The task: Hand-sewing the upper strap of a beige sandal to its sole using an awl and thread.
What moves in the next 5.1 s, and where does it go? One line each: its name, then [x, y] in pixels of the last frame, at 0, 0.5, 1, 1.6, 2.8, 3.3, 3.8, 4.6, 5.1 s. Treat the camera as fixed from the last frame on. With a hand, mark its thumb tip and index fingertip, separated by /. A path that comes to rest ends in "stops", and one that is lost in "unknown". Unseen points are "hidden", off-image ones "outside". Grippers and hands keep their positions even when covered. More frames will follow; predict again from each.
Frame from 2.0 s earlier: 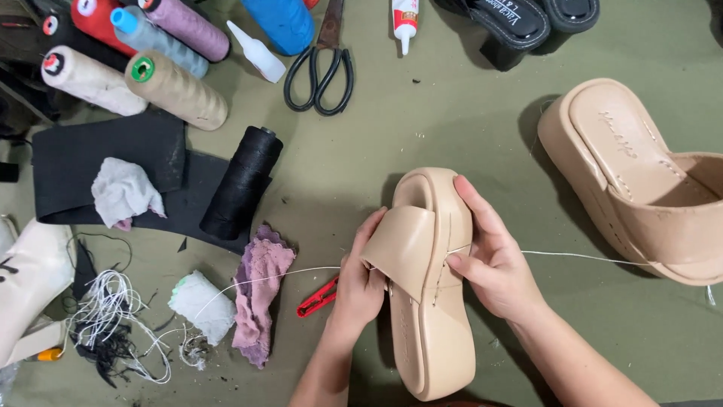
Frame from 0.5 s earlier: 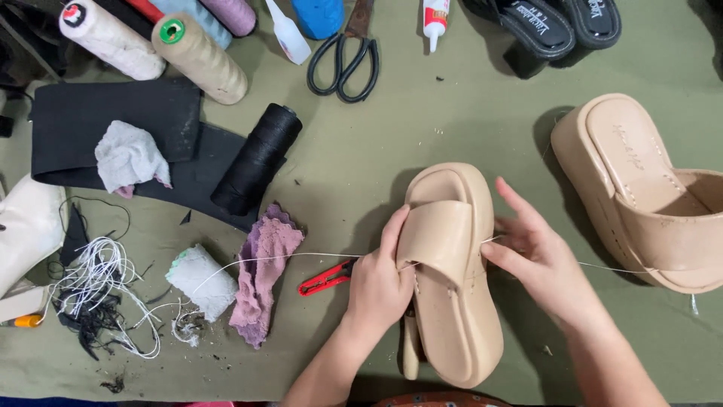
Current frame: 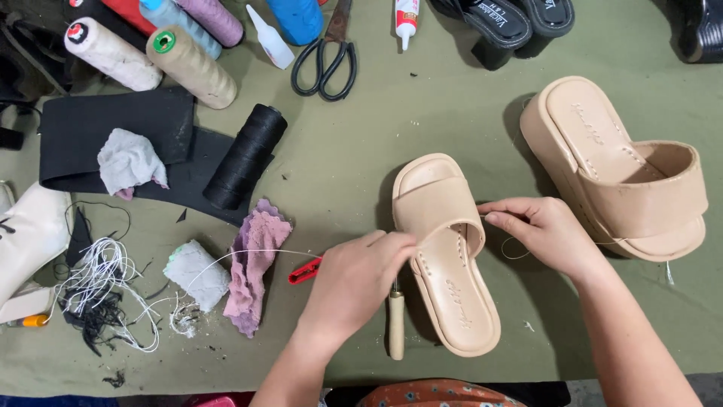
beige platform sandal: [445, 254] [445, 254] [445, 254] [447, 253] [443, 267] stops
wooden-handled awl: [396, 319] [396, 319] [396, 319] [349, 336] [438, 284] [432, 274] [447, 269] [455, 263] [449, 262]
white sewing thread: [483, 215] [491, 225] [480, 234] stops
left hand: [408, 250]/[409, 241] [181, 284]/[190, 281] [243, 335]/[246, 311] [346, 361]/[346, 331] [416, 301]/[419, 274] [393, 303]/[417, 265] [402, 288]/[419, 297] [402, 290]/[422, 300] [398, 294]/[423, 294]
right hand: [491, 218]/[476, 213] [654, 294]/[626, 278] [708, 307]/[682, 287] [466, 336]/[463, 292] [460, 355]/[456, 312] stops

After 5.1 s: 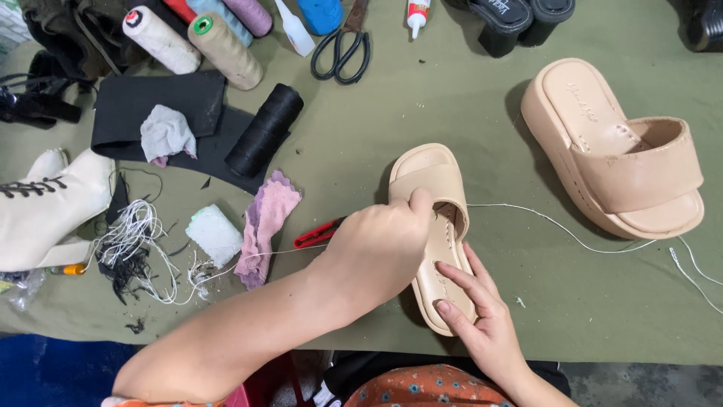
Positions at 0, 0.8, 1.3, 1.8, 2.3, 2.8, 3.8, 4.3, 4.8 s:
beige platform sandal: [435, 237] [435, 231] [426, 231] [423, 225] [420, 218] [408, 222] [394, 232] [398, 227] [408, 214]
wooden-handled awl: [427, 209] [418, 212] [419, 208] [409, 210] [387, 218] [369, 222] [370, 226] [365, 236] [372, 219]
left hand: [383, 234]/[403, 232] [416, 221]/[400, 203] [382, 214]/[388, 218] [398, 218]/[384, 216] [403, 220]/[378, 206] [397, 225]/[385, 209] [403, 222]/[385, 225] [396, 232]/[364, 225] [408, 215]/[393, 225]
right hand: [438, 305]/[438, 270] [420, 294]/[420, 235] [412, 288]/[410, 242] [410, 282]/[407, 238] [413, 266]/[414, 224] [402, 247]/[450, 229] [383, 264]/[442, 239] [380, 263]/[448, 230] [386, 242]/[458, 217]

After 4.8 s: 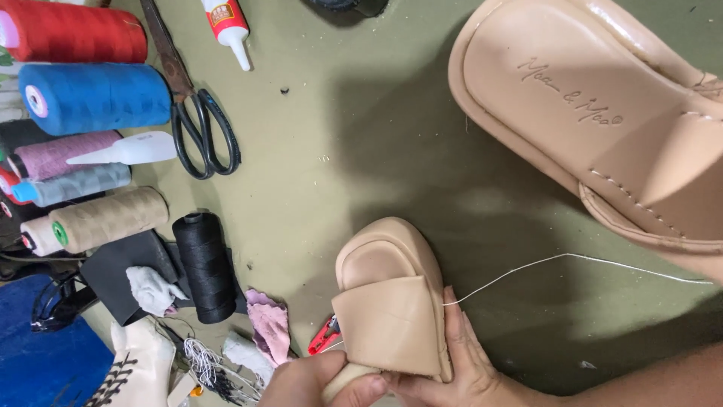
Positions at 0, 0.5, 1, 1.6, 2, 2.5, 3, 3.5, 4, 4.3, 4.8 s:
beige platform sandal: [393, 326] [398, 323] [403, 382] outside outside [383, 367] [363, 373] [386, 398] [403, 383] [398, 377] [399, 347]
wooden-handled awl: [350, 378] [361, 383] outside outside outside outside outside outside outside [376, 391] [372, 388]
left hand: [382, 380]/[375, 380] [388, 397]/[379, 367] outside outside outside [379, 362]/[388, 354] [388, 345]/[397, 329] outside outside outside [381, 400]/[343, 397]
right hand: [383, 382]/[458, 294] [402, 376]/[461, 290] outside outside outside outside/[400, 391] outside outside outside outside outside/[391, 395]

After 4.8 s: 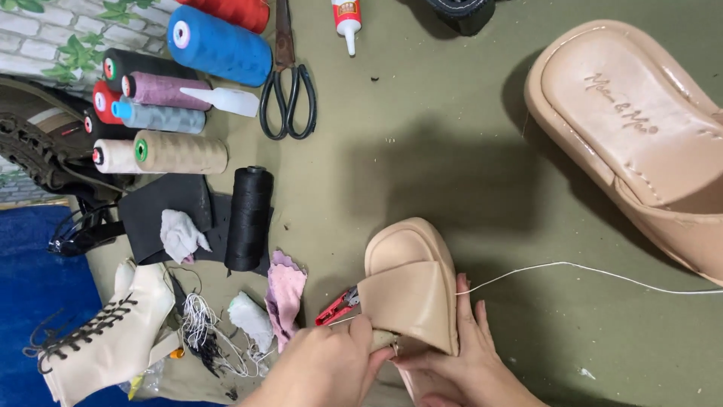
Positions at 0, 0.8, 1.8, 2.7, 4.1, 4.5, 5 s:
wooden-handled awl: [382, 340] [376, 342] [377, 349] [379, 357] stops
left hand: [388, 351]/[353, 343] [392, 353]/[361, 342] [392, 356]/[357, 350] [398, 361]/[360, 345] [400, 360]/[358, 348] [397, 367]/[365, 343] [410, 349]/[370, 348]
right hand: [407, 381]/[395, 354] [397, 367]/[470, 282] [394, 368]/[466, 284] [400, 371]/[467, 285] [394, 375]/[471, 288] [388, 364]/[473, 287] [392, 389]/[470, 290]

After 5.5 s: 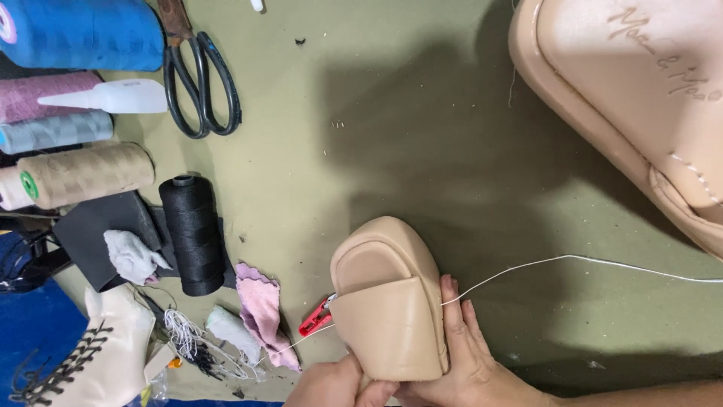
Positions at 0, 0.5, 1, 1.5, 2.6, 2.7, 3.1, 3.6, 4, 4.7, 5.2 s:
beige platform sandal: [390, 322] [387, 323] [389, 319] [387, 317] [385, 380] [388, 378] [394, 360] [395, 351] stops
wooden-handled awl: [366, 384] [365, 389] [364, 395] [349, 387] [287, 402] [296, 391] [324, 355] hidden hidden hidden hidden
white sewing thread: [452, 301] [452, 301] [452, 301] [452, 301] [452, 301] [452, 301] [455, 285] [395, 379] [403, 320] [406, 307] [416, 301]
left hand: [393, 381]/[370, 357] [393, 373]/[343, 375] outside/[340, 389] [375, 379]/[355, 395] [313, 405]/[305, 405] [312, 390]/[312, 401] [323, 356]/[328, 362] [324, 348]/[332, 351] [324, 344]/[333, 349] [322, 346]/[334, 349] [322, 348]/[341, 339]
right hand: [386, 378]/[460, 282] [399, 396]/[452, 285] [388, 392]/[449, 277] [383, 393]/[444, 277] outside outside/[478, 406] [538, 383]/[542, 391] outside [355, 398]/[341, 379] [376, 384]/[372, 373] [405, 396]/[388, 383]

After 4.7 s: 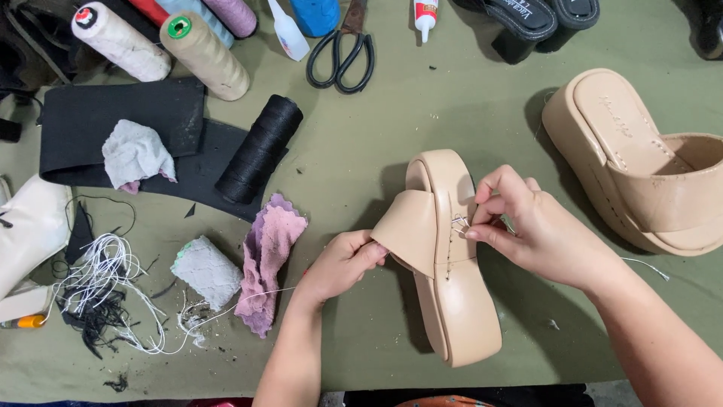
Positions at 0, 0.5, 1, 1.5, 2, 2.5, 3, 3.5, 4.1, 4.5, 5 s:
beige platform sandal: [443, 256] [446, 254] [453, 247] [456, 246] [468, 235] [451, 171] [445, 140] [449, 135] [455, 141] [449, 144] [462, 112]
wooden-handled awl: hidden hidden hidden hidden [406, 247] [415, 196] [413, 173] [411, 161] [422, 163] [421, 164] [425, 134]
white sewing thread: [463, 226] [473, 222] [490, 212] [489, 214] [483, 188] [465, 129] [456, 110] [466, 108] [469, 108] [462, 117] [413, 192]
left hand: [382, 246]/[382, 260] [386, 244]/[391, 252] [391, 238]/[389, 260] [393, 239]/[391, 260] [399, 232]/[407, 262] [407, 191]/[425, 217] [406, 175]/[426, 199] [419, 182]/[405, 185] [431, 163]/[435, 194] [440, 183]/[412, 199] [389, 227]/[365, 220]
right hand: [471, 233]/[485, 209] [497, 234]/[483, 229] [543, 227]/[530, 207] [525, 226]/[505, 222] [507, 257]/[502, 192] [461, 191]/[484, 124] [457, 153]/[474, 106] [458, 142]/[483, 105] [469, 140]/[481, 108] [464, 144]/[477, 111] [477, 115]/[502, 107]

